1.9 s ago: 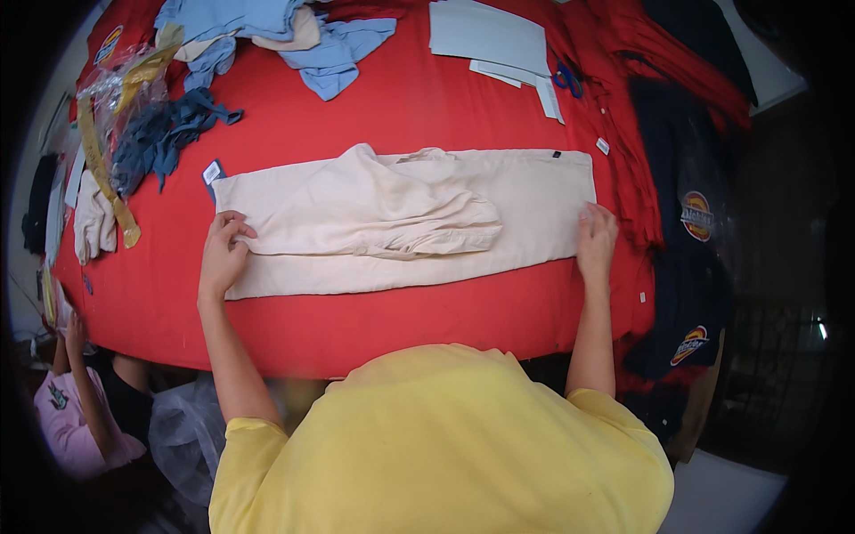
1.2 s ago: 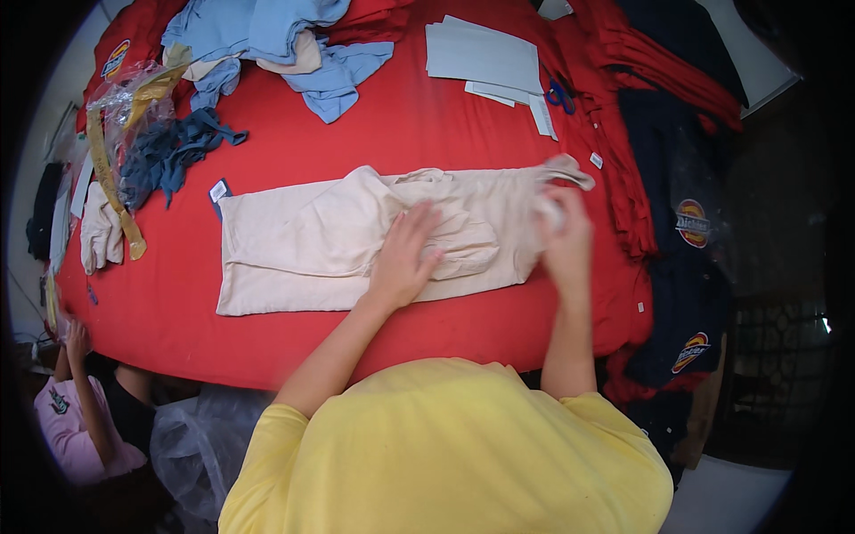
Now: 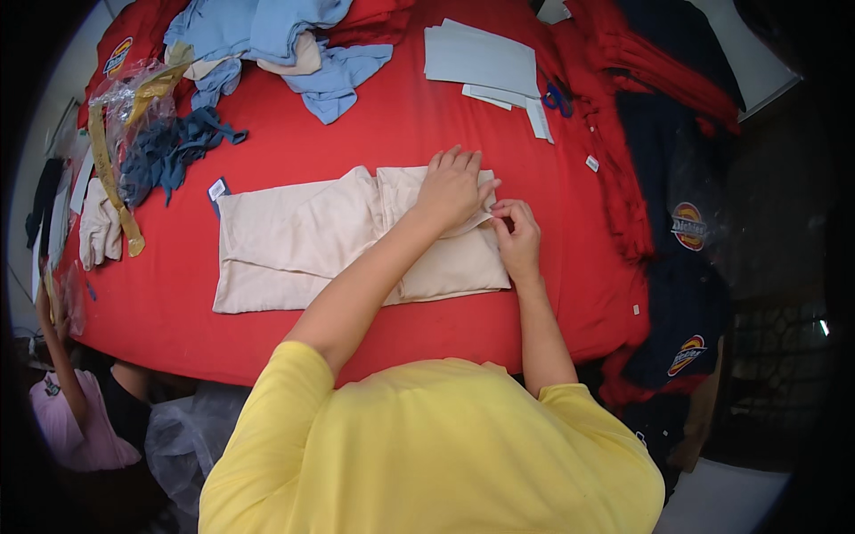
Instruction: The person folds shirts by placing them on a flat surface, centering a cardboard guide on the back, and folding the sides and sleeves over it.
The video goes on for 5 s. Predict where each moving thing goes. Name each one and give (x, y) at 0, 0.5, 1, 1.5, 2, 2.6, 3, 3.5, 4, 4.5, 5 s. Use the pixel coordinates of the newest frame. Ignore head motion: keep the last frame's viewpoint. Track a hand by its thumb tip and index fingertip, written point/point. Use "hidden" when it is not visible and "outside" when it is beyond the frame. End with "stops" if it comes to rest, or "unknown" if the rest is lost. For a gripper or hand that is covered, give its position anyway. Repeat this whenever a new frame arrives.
cream shirt: (361, 238) (365, 239) (360, 238) (296, 230) (287, 246) (280, 251) (283, 257) (295, 241) (300, 237) (334, 234) (336, 233)
left hand: (484, 185)/(475, 167) (497, 185)/(475, 172) (503, 190)/(475, 173) (264, 214)/(267, 203) (226, 241)/(215, 248) (215, 245)/(214, 252) (224, 256)/(226, 262) (249, 265)/(244, 274) (250, 278)/(237, 272) (300, 279)/(277, 270) (312, 307)/(297, 297)
right hand: (494, 219)/(499, 215) (485, 216)/(486, 187) (483, 243)/(482, 230) (449, 268)/(433, 241) (357, 231)/(353, 223) (340, 270)/(349, 262) (349, 264)/(341, 247) (326, 222)/(327, 214) (303, 293)/(291, 268) (322, 175)/(316, 145) (301, 199)/(300, 168)

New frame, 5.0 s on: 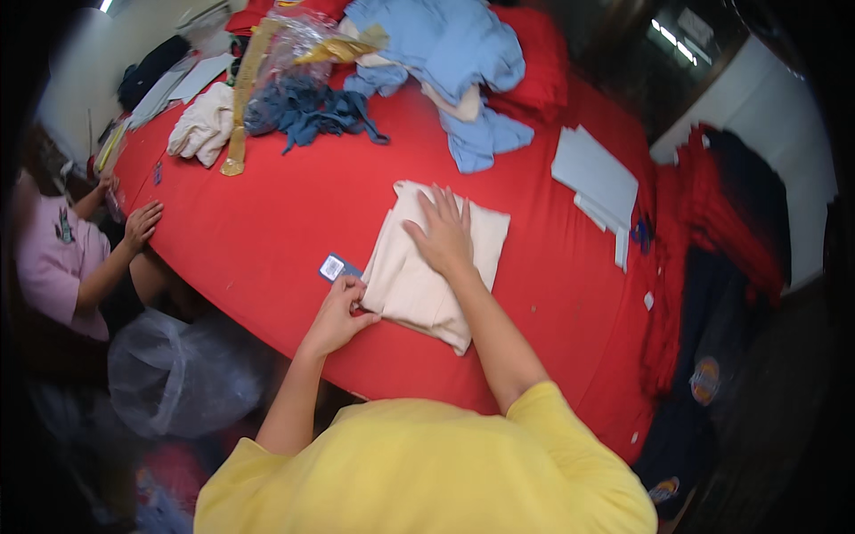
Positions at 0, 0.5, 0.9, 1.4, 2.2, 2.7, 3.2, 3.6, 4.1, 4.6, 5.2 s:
cream shirt: (433, 267) (360, 281) (362, 276) (374, 278) (275, 301) (227, 253) (303, 251) (291, 253) (126, 221) (130, 217) (148, 208)
left hand: (379, 316)/(369, 300) (384, 301)/(372, 296) (385, 300)/(372, 296) (385, 300)/(369, 292) (375, 264)/(377, 252) (361, 151)/(354, 163) (297, 266)/(289, 233) (205, 225)/(182, 212) (207, 295)/(222, 303) (192, 265)/(177, 248) (166, 243)/(156, 235)
right hand: (417, 223)/(429, 197) (477, 322)/(480, 321) (474, 320)/(481, 314) (474, 326)/(482, 335) (476, 340)/(468, 323) (443, 238)/(445, 227) (453, 242)/(448, 233) (439, 241)/(442, 239) (287, 203)/(292, 201) (287, 228)/(287, 213) (247, 169)/(256, 170)

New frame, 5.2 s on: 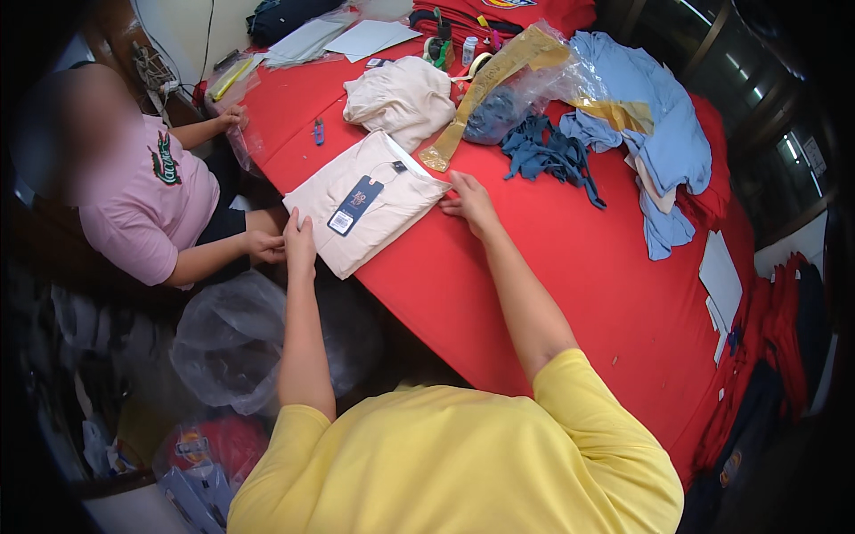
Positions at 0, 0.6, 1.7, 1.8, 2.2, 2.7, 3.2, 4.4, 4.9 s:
cream shirt: (363, 203) (340, 117) stops
light blue button shirt: (652, 107) (652, 107) (738, 120) (756, 129) (722, 392) (717, 339) (607, 324) (613, 329) (613, 329)
left hand: (314, 219)/(298, 204) (544, 275)/(546, 244) (592, 277)/(591, 241) (593, 278)/(592, 238) (685, 395)/(716, 382) (619, 249)/(642, 240) (516, 357)/(528, 337) (578, 369)/(586, 349) (584, 391)/(591, 372)
right hand: (453, 177)/(453, 177) (627, 337)/(626, 332) (813, 190)/(808, 185) unknown

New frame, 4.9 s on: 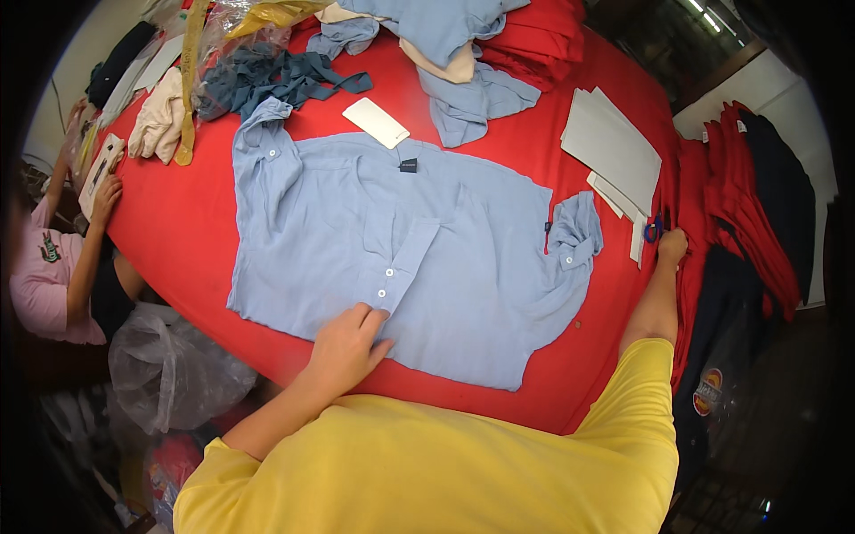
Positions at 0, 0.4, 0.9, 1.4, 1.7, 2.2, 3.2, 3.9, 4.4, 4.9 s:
black thread snips: hidden (674, 219) (438, 222) (385, 209) (375, 208) (399, 197) (409, 266) (393, 299) (407, 314) (388, 314)
left hand: (385, 345)/(383, 319) (375, 361)/(378, 341) (366, 206)/(362, 198) (363, 193)/(361, 196) (361, 190)/(359, 190) (355, 191)/(352, 191) (374, 272)/(367, 270) (374, 293)/(369, 288) (373, 307)/(368, 301) (372, 304)/(365, 301)
right hand: (667, 227)/(672, 232) (670, 233)/(672, 224) (428, 225)/(419, 217) (383, 214)/(392, 197) (378, 214)/(383, 199) (397, 203)/(402, 190) (408, 271)/(414, 256) (401, 305)/(401, 291) (406, 318)/(413, 297) (395, 323)/(396, 308)

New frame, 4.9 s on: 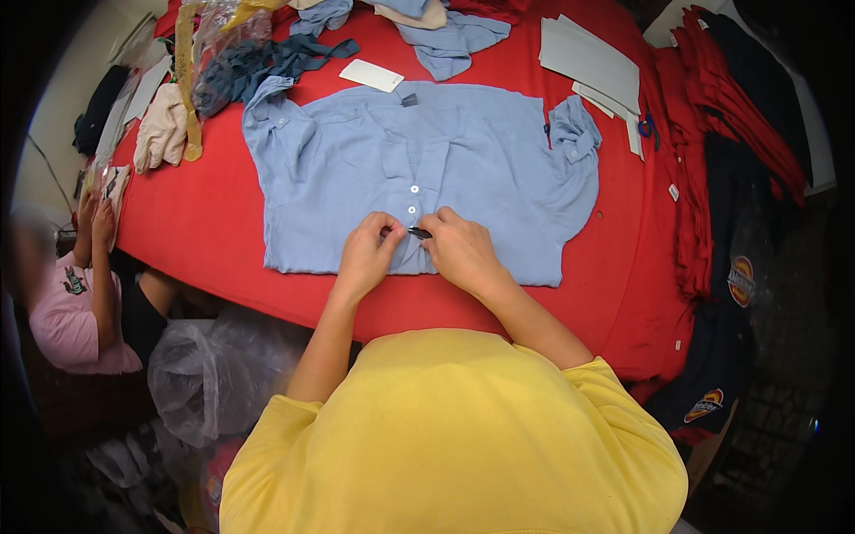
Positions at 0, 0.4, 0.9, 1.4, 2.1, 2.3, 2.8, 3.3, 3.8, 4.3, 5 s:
light blue button shirt: (415, 178) (415, 178) (415, 178) (464, 196) (431, 234) (421, 237) (407, 220) (437, 110) (454, 122) (461, 151) (446, 156)
black thread snips: (419, 232) (422, 231) (587, 254) (633, 268) (618, 110) (610, 80) stops
left hand: (402, 228)/(395, 229) (403, 226)/(398, 228) (240, 329)/(231, 340) (277, 246)/(269, 254) (317, 175)/(294, 192) (309, 179)/(303, 178) (66, 241)/(73, 207) (231, 98)/(219, 98) (456, 221)/(440, 197) (325, 266)/(323, 259) (382, 314)/(384, 306)
right hand: (427, 244)/(425, 230) (428, 239)/(427, 230) (569, 260)/(582, 257) (614, 269)/(628, 279) (626, 79)/(643, 74) (478, 119)/(476, 101) (705, 267)/(709, 254) (634, 167)/(640, 162) (534, 188)/(536, 178) (556, 238)/(553, 247) (429, 257)/(430, 249)

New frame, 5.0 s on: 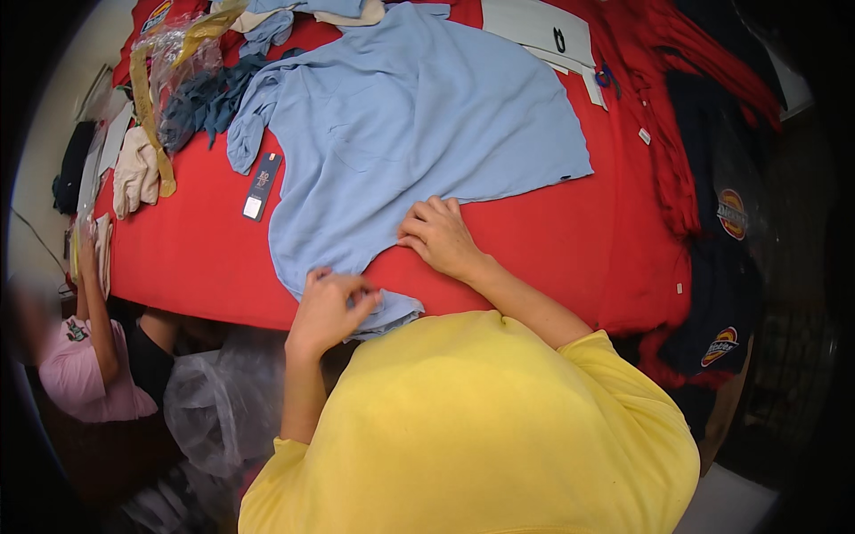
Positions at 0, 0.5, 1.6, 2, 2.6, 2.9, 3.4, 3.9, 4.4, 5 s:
light blue button shirt: (401, 140) (400, 142) (400, 138) (420, 196) (407, 195) (412, 183) (431, 180) (428, 181) (440, 190) (428, 191)
left hand: (369, 307)/(370, 299) (380, 241)/(380, 240) (256, 227)/(252, 232) (258, 263)/(251, 250) (268, 178)/(260, 167) (309, 118)/(299, 116) (307, 84)/(306, 78) (293, 92)/(295, 80) (327, 135)/(308, 115) (272, 290)/(257, 287)
right hand: (406, 243)/(405, 235) (436, 228)/(442, 221) (581, 161)/(582, 152) (600, 241)/(606, 226) (586, 140)/(586, 138) (459, 95)/(466, 81) (520, 103)/(528, 79) (526, 90)/(541, 74) (572, 162)/(588, 145) (597, 312)/(613, 296)

